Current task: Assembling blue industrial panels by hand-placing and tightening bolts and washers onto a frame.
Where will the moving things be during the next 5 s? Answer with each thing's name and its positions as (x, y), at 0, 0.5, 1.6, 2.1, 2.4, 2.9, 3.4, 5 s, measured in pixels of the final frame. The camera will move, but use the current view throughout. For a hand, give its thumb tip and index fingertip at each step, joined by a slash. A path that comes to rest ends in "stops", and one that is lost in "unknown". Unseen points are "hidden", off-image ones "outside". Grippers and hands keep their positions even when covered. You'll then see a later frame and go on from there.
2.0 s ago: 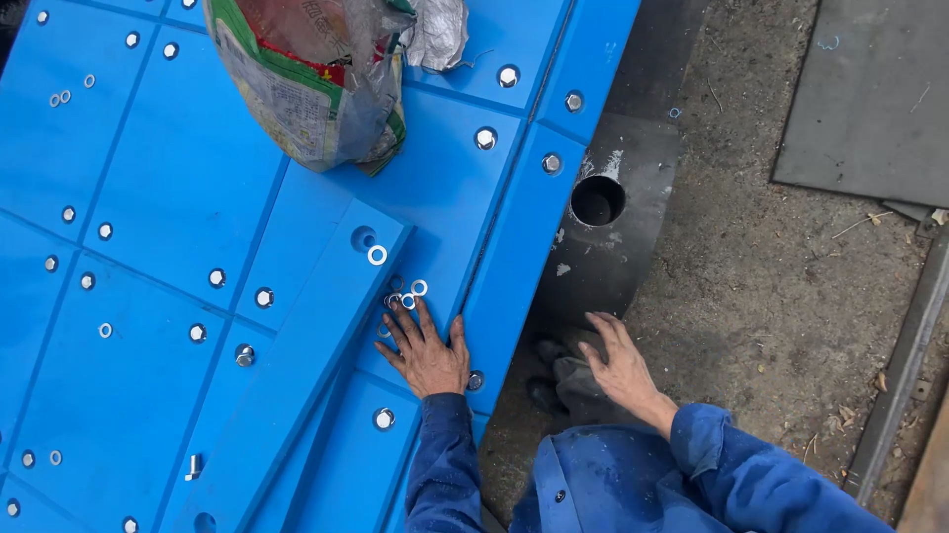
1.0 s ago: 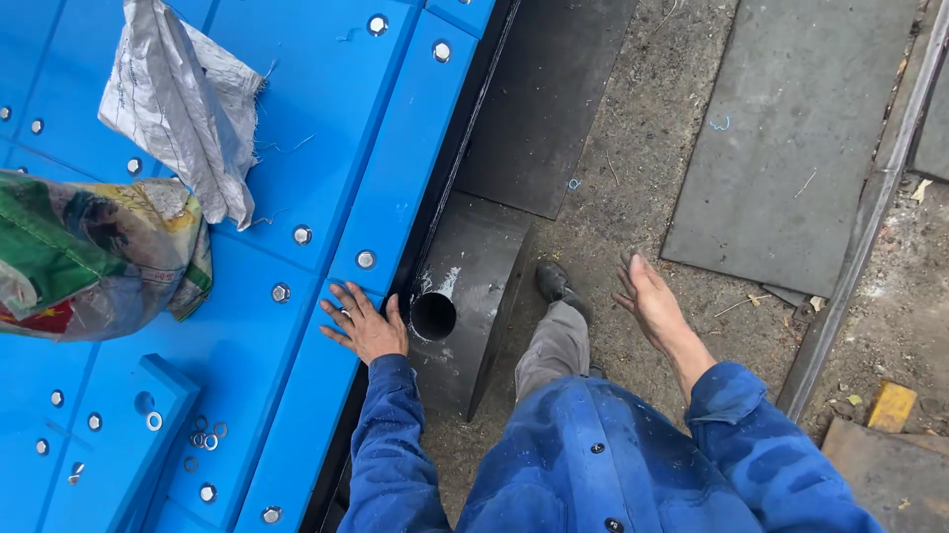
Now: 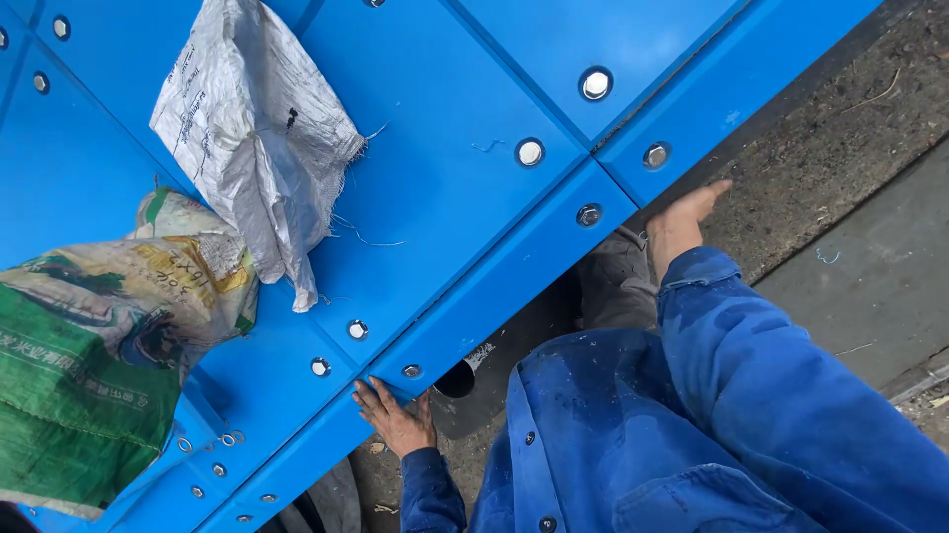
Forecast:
left hand: (430, 387)/(370, 376) (428, 381)/(370, 372) (425, 382)/(368, 355) (424, 381)/(369, 357) (430, 380)/(371, 361) (432, 384)/(372, 367) (439, 386)/(381, 364) (427, 198)/(393, 200)
right hand: (731, 180)/(692, 169) (661, 145)/(641, 141) (699, 153)/(665, 149) (691, 141)/(666, 127) (651, 151)/(654, 146) (615, 137)/(661, 139) (633, 183)/(687, 162) unknown

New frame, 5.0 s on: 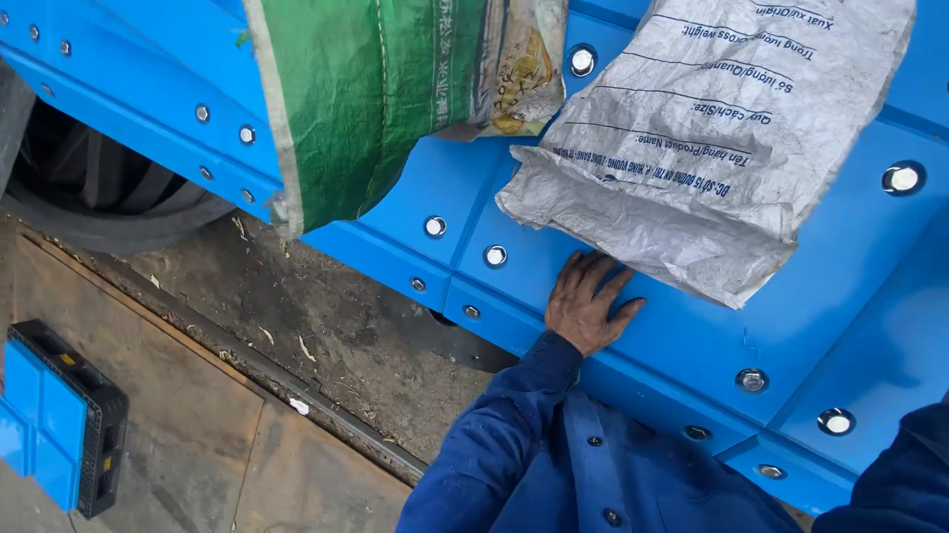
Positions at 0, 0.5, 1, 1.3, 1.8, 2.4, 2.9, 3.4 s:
long blue plastic strip with angled end: (214, 138) (214, 138) (214, 138) (214, 138) (214, 138) (214, 138) (214, 138) (125, 14)
silver hex bolt: hidden (458, 399) (238, 508) (279, 470) (158, 351) (83, 254) (67, 220) (89, 164)
silver flat washer: (271, 138) (271, 138) (271, 138) (271, 138) (266, 138) (133, 173) (68, 192) (105, 146)
left hand: (640, 299)/(626, 266) (454, 364)/(466, 378) (219, 483)/(243, 478) (261, 448)/(278, 447) (143, 329)/(157, 332) (73, 224)/(101, 235) (70, 195)/(90, 202) (94, 136)/(107, 147)

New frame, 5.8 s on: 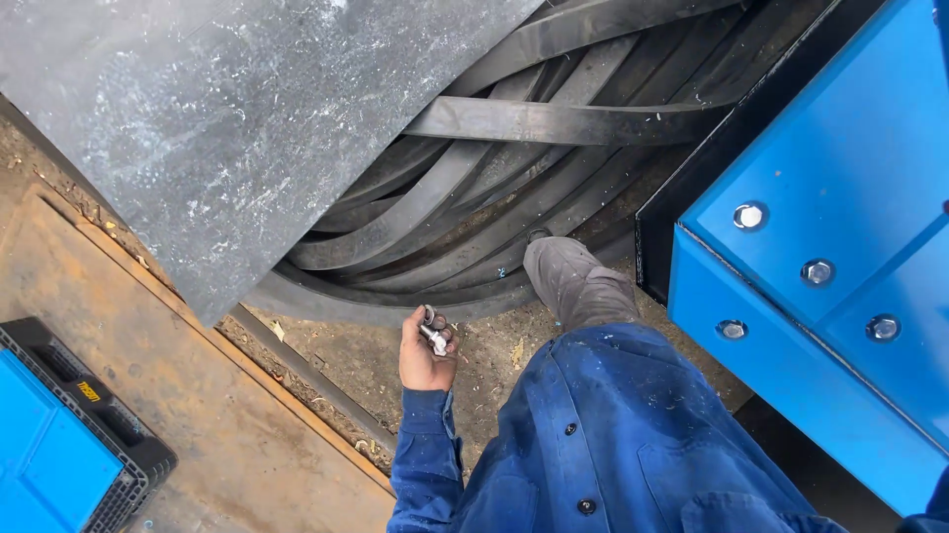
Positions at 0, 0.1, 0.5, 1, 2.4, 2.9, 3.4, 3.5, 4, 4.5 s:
long blue plastic strip with angled end: hidden (912, 123) (863, 142) outside outside outside outside (895, 48) outside outside
silver hex bolt: (436, 341) (415, 334) (394, 215) hidden hidden hidden hidden hidden hidden hidden
silver flat washer: (427, 314) (407, 308) (381, 169) outside outside outside outside outside outside outside
left hand: (419, 313)/(429, 318) (399, 301)/(408, 307) (372, 164)/(385, 174) outside outside outside outside outside outside outside

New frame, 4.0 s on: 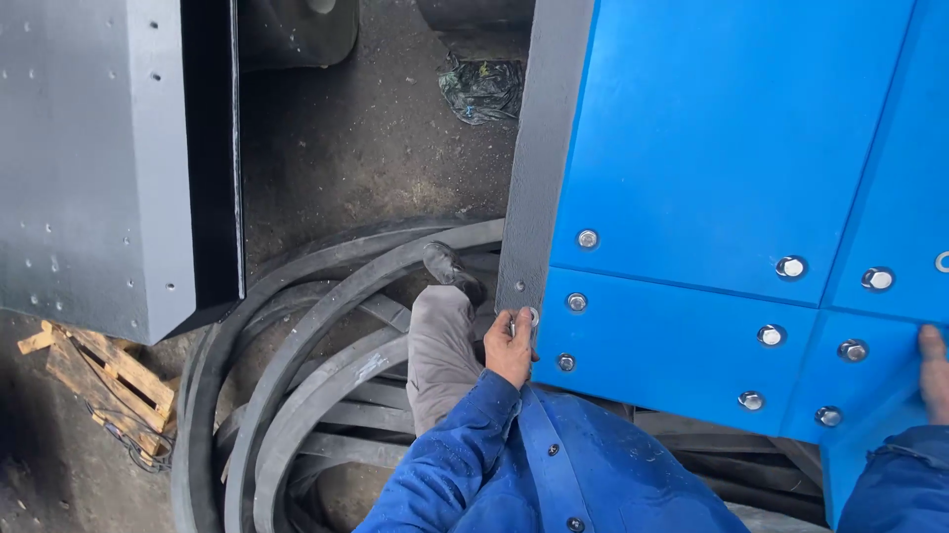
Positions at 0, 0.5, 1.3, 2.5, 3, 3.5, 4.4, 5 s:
long blue plastic strip with angled end: (890, 429) outside (927, 268) (946, 174) (946, 174) (946, 174) (946, 174) (856, 168)
silver flat washer: (531, 317) (540, 192) (676, 57) (690, 14) outside outside outside outside
silver flat washer: (942, 262) (942, 262) (942, 262) (862, 259) outside outside stops
left hand: (528, 312)/(532, 323) (546, 179)/(545, 192) (682, 60)/(679, 53) (689, 14)/(685, 21) outside outside outside outside
right hand: (921, 328)/(921, 326) (842, 276)/(910, 270) (852, 255)/(882, 258) (836, 262)/(837, 265) outside outside outside (934, 5)/outside

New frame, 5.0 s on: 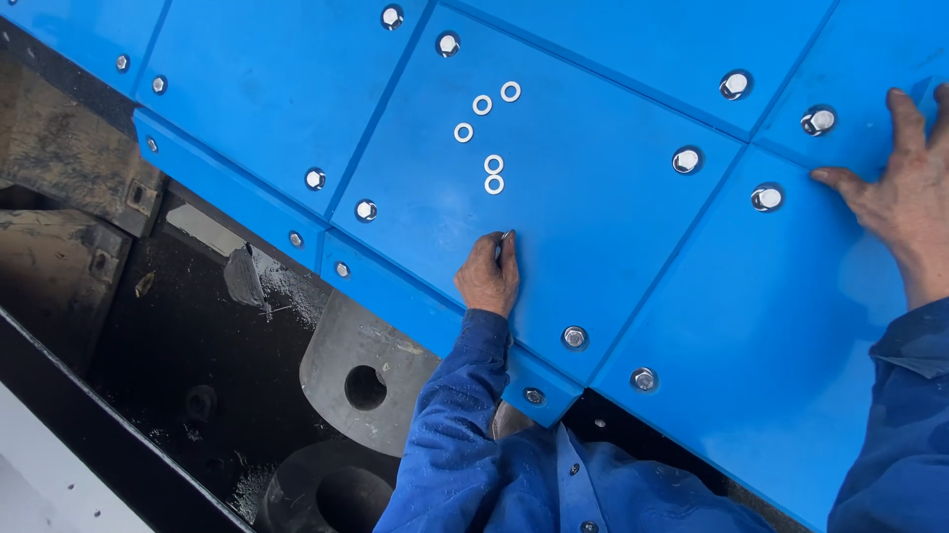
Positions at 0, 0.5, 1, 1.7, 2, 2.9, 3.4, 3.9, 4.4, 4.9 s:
long blue plastic strip with angled end: (897, 216) (845, 269) (800, 315) (839, 450) (830, 443) (821, 432) stops
silver hex bolt: hidden hidden hidden hidden (565, 293) (759, 529) (722, 489) (708, 497) (698, 498) (738, 495)
silver flat washer: (506, 235) (508, 239) (516, 231) (527, 221) (606, 244) (828, 524) (766, 501) (720, 479) (703, 496) (740, 492)
silver flat washer: hidden hidden hidden hidden (604, 241) (797, 520) (756, 474) (732, 477) (721, 467) (717, 476)
left hand: (508, 233)/(501, 237) (514, 240)/(503, 244) (521, 248)/(517, 239) (525, 228)/(528, 216) (600, 240)/(598, 249) (769, 499)/(782, 498) (739, 452)/(747, 457) (719, 460)/(716, 467) (709, 451)/(713, 453) (703, 464)/(708, 463)

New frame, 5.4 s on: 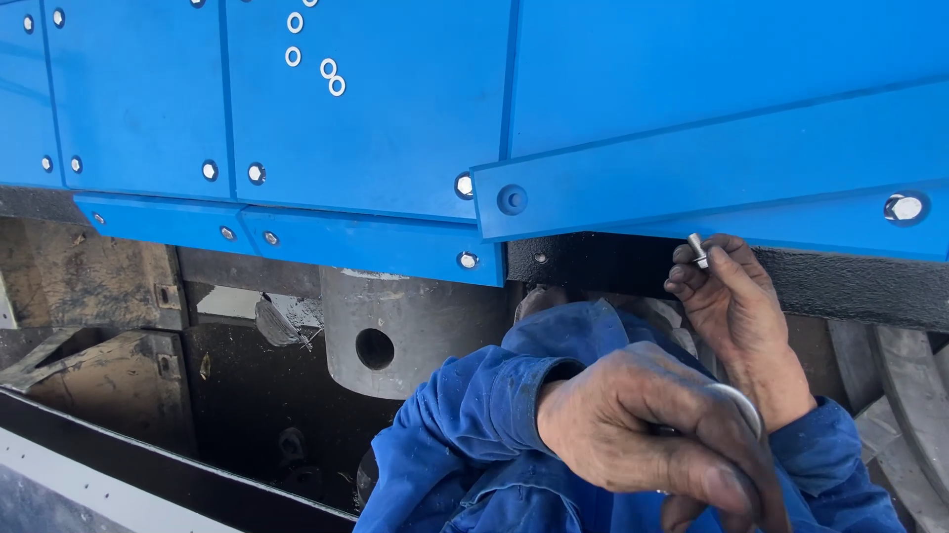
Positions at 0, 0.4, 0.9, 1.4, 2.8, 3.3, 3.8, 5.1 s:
long blue plastic strip with angled end: (741, 155) (741, 155) (741, 155) (741, 155) (693, 276) (702, 272) (697, 261) (716, 273)
silver hex bolt: (698, 252) (710, 268) (771, 300) (830, 331) outside outside outside outside
silver flat washer: (701, 259) (711, 275) (771, 306) (831, 337) outside hidden hidden hidden
silver flat washer: (734, 407) (770, 340) (812, 260) hidden (684, 1) stops
left hand: (699, 474)/(739, 482) outside (790, 323)/(837, 317) (667, 36)/(696, 5) (745, 316)/(821, 265) (751, 315)/(819, 259) (706, 304)/(728, 221) (709, 298)/(732, 231)
right hand: (719, 254)/(708, 249) (727, 275)/(718, 263) (757, 284)/(746, 274) (826, 338)/(840, 325) outside outside outside (930, 306)/outside

